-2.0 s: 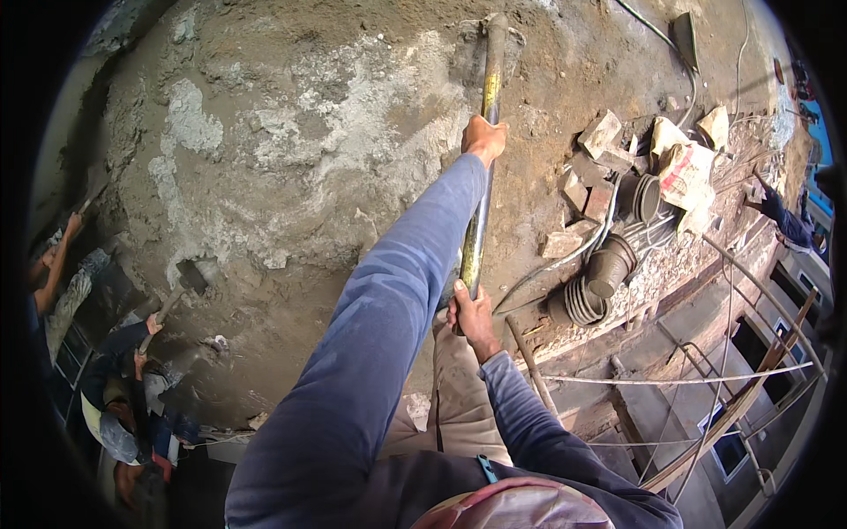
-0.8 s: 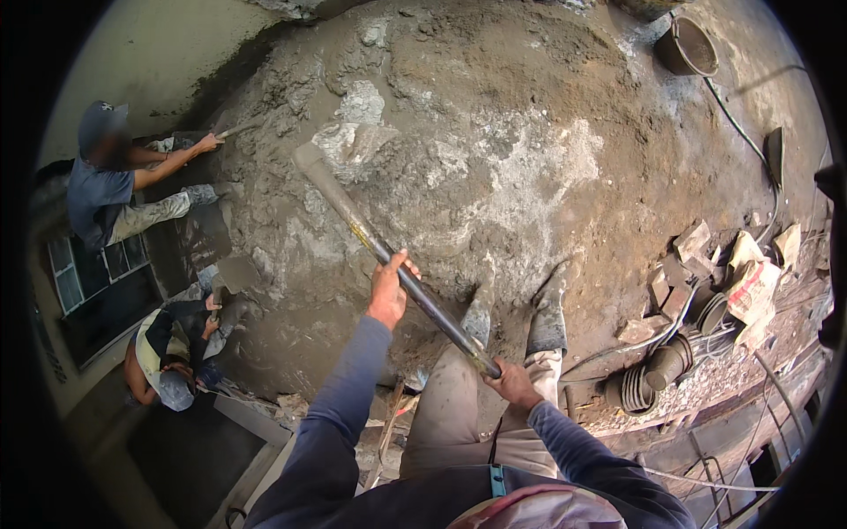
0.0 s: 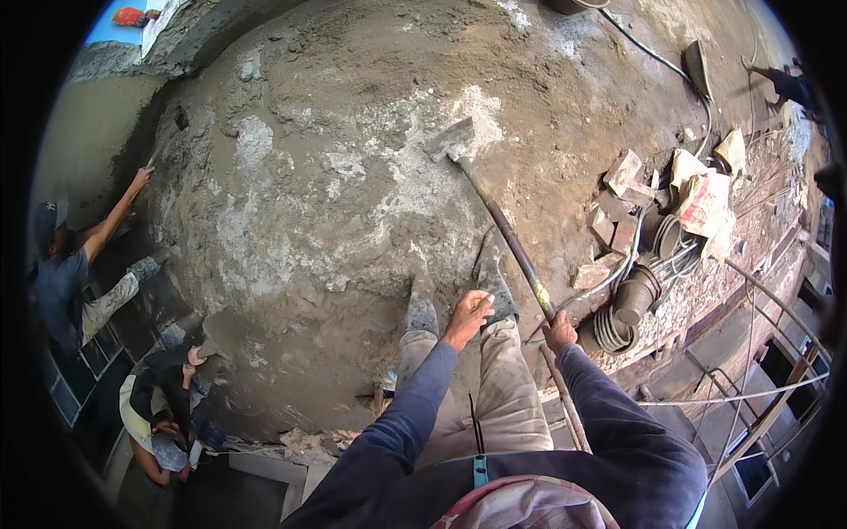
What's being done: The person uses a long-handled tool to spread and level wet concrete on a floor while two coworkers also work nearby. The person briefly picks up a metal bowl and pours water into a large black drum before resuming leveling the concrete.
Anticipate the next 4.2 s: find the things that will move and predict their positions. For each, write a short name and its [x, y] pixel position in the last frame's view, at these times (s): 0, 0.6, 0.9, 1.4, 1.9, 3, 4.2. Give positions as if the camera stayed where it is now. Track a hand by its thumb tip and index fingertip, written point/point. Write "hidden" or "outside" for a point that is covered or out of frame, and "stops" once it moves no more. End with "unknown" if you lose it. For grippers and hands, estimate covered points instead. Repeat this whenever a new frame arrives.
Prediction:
long-handled hoe with black and yellow shaft: [500, 222] [532, 237] [588, 175] [514, 68] [465, 133] [427, 88] [380, 81]
left hand: [489, 295]/[485, 295] [528, 224]/[528, 236] [596, 180]/[585, 183] [510, 80]/[499, 72] [475, 156]/[461, 148] [427, 106]/[411, 103] [397, 90]/[388, 102]
right hand: [544, 326]/[558, 319] [558, 398]/[559, 393] [563, 326]/[574, 325] [459, 146]/[473, 147] [428, 299]/[434, 299] [322, 226]/[334, 223] [310, 159]/[319, 168]

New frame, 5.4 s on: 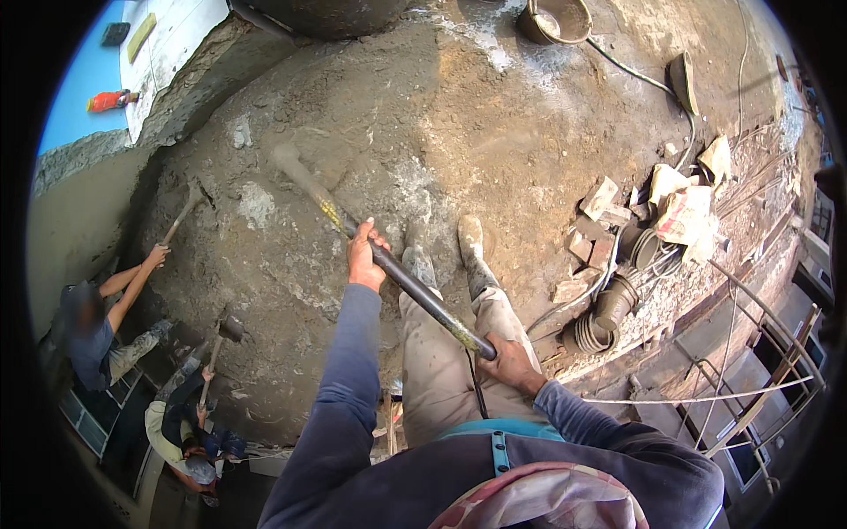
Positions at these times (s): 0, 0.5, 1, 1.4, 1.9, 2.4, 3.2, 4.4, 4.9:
long-handled hoe with black and yellow shaft: [357, 235] [440, 173] [379, 268] [317, 325] [303, 304] [451, 219] [360, 358] [462, 268] [432, 336]
left hand: [368, 217]/[365, 228] [455, 144]/[448, 153] [389, 233]/[387, 240] [318, 313]/[321, 321] [321, 312]/[320, 312] [460, 203]/[452, 204] [366, 330]/[367, 334] [473, 254]/[464, 255] [446, 311]/[444, 315]
right hand: [478, 358]/[484, 344] [422, 284]/[426, 280] [377, 389]/[381, 383] [432, 413]/[430, 399] [436, 384]/[439, 371] [444, 334]/[446, 334] [400, 467]/[406, 467] [447, 371]/[448, 372] [422, 424]/[423, 426]

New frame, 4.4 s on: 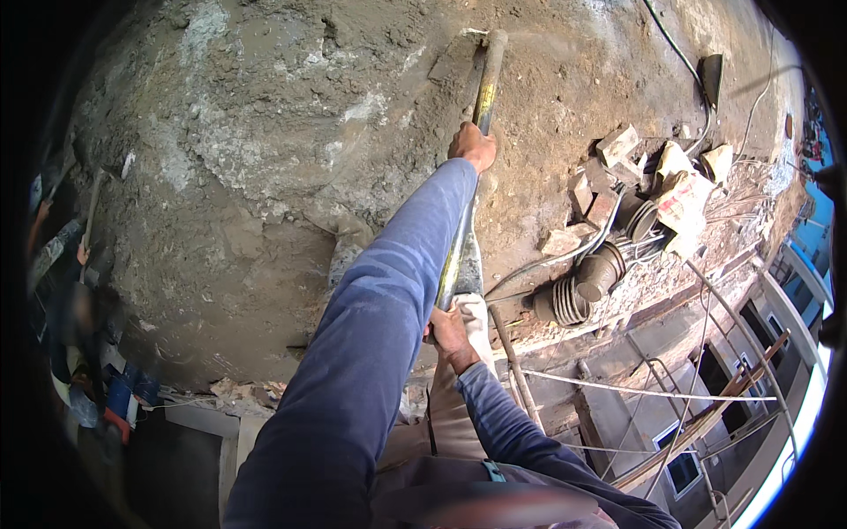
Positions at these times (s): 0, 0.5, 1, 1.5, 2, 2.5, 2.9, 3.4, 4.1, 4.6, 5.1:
long-handled hoe with black and yellow shaft: [478, 145] [408, 246] [254, 244] [151, 232] [503, 121] [543, 135] [584, 98] [605, 32] [581, 19] stops
left hand: [488, 139]/[472, 141] [425, 219]/[421, 227] [242, 262]/[246, 267] [89, 353]/[101, 348] [333, 368]/[325, 356] [362, 407]/[355, 395] [365, 359]/[363, 348] [291, 316]/[292, 301] [285, 163]/[285, 180] unknown
right hand: [423, 309]/[423, 311] [379, 399]/[380, 403] [421, 400]/[425, 382] [396, 366]/[392, 316] [560, 244]/[569, 233] [612, 215]/[618, 221] [654, 156]/[666, 162] [686, 62]/[688, 81] unknown

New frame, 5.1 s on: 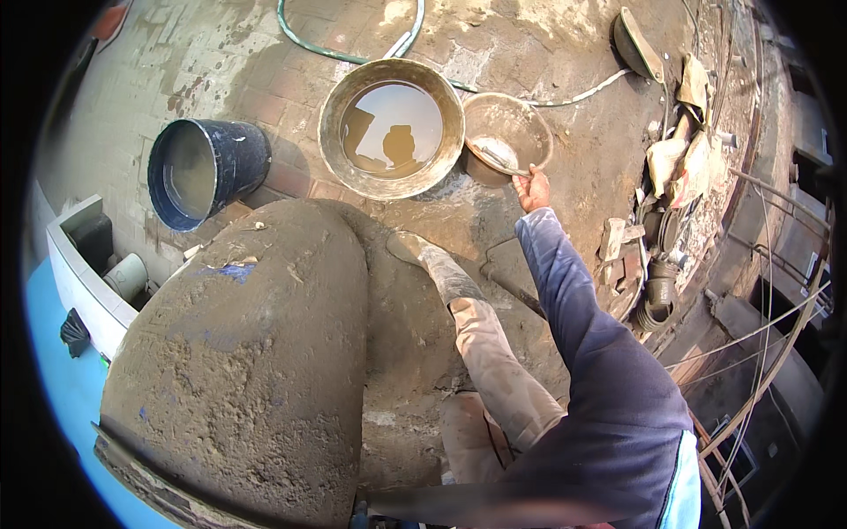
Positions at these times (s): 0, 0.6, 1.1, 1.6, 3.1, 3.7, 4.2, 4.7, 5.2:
small cement-stained orange bucket with wire handle: [504, 138] hidden [189, 447] [268, 356] outside [404, 493] outside outside [157, 521]
left hand: outside/[297, 521] outside/[328, 510] [523, 452]/[525, 443] [562, 406]/[559, 394] outside/[391, 526] [417, 502]/[413, 494] outside/[390, 528] outside outside

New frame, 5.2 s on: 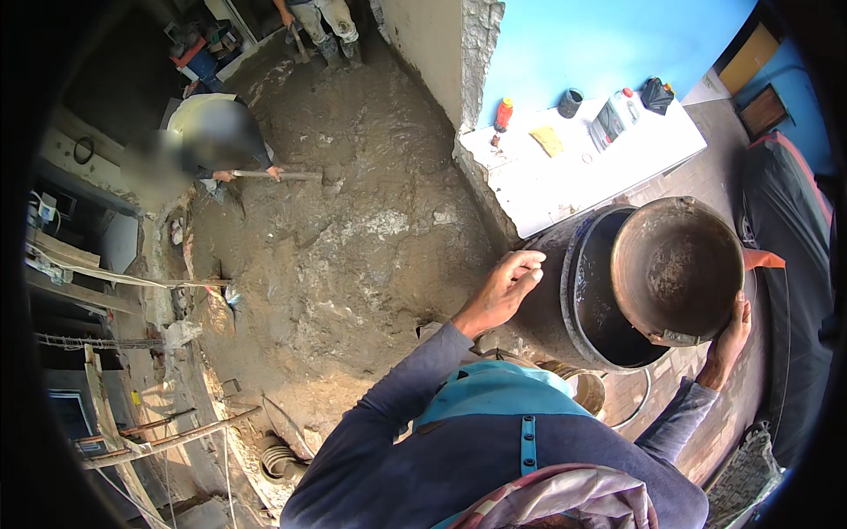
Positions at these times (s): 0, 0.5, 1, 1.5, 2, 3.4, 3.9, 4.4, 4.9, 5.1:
small cement-stained orange bucket with wire handle: [676, 271] [611, 289] [586, 305] [591, 304] [619, 304] [420, 195] [355, 248] [312, 248] [281, 208] [332, 202]
left hand: [535, 272]/[537, 260] [375, 377]/[376, 378] [391, 415]/[394, 415] [389, 390]/[391, 391] [372, 378]/[373, 378] [411, 239]/[430, 243] [361, 257]/[371, 258] [329, 227]/[333, 229] [329, 195]/[321, 194] [300, 205]/[312, 209]
right hand: [742, 293]/[732, 294] [635, 267]/[641, 271] [570, 300]/[570, 293] [593, 302]/[594, 306] [677, 278]/[675, 294] [436, 150]/[438, 164] [349, 229]/[351, 232] [338, 193]/[336, 200] [369, 171]/[361, 175] [430, 172]/[423, 176]

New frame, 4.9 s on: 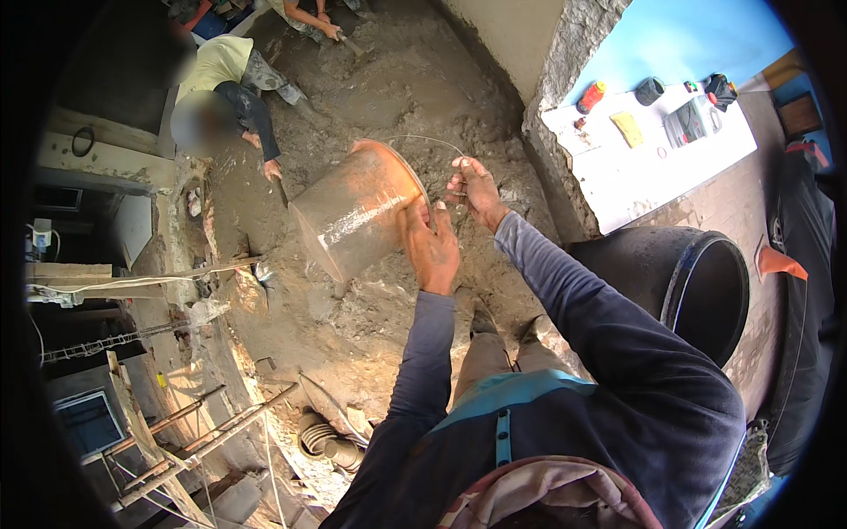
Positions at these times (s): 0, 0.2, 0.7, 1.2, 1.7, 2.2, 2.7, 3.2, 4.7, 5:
small cement-stained orange bucket with wire handle: [357, 212] [441, 213] [751, 313] [713, 308] [666, 293] [646, 301] [676, 321] [752, 332] [451, 155] [456, 107]
left hand: [438, 206]/[421, 200] [411, 229]/[424, 231] [713, 317]/[714, 319] [500, 369]/[485, 361] [475, 410]/[472, 410] [478, 395]/[475, 392] [459, 379]/[454, 377] [490, 342]/[488, 336] [461, 148]/[470, 152] [490, 99]/[494, 105]
right hand: [467, 162]/[456, 167] [550, 178]/[541, 180] [786, 332]/[780, 315] [757, 307]/[754, 309] [672, 279]/[674, 277] [641, 295]/[641, 287] [704, 301]/[701, 316] [824, 310]/[809, 306] [486, 131]/[481, 134] [519, 88]/[509, 89]

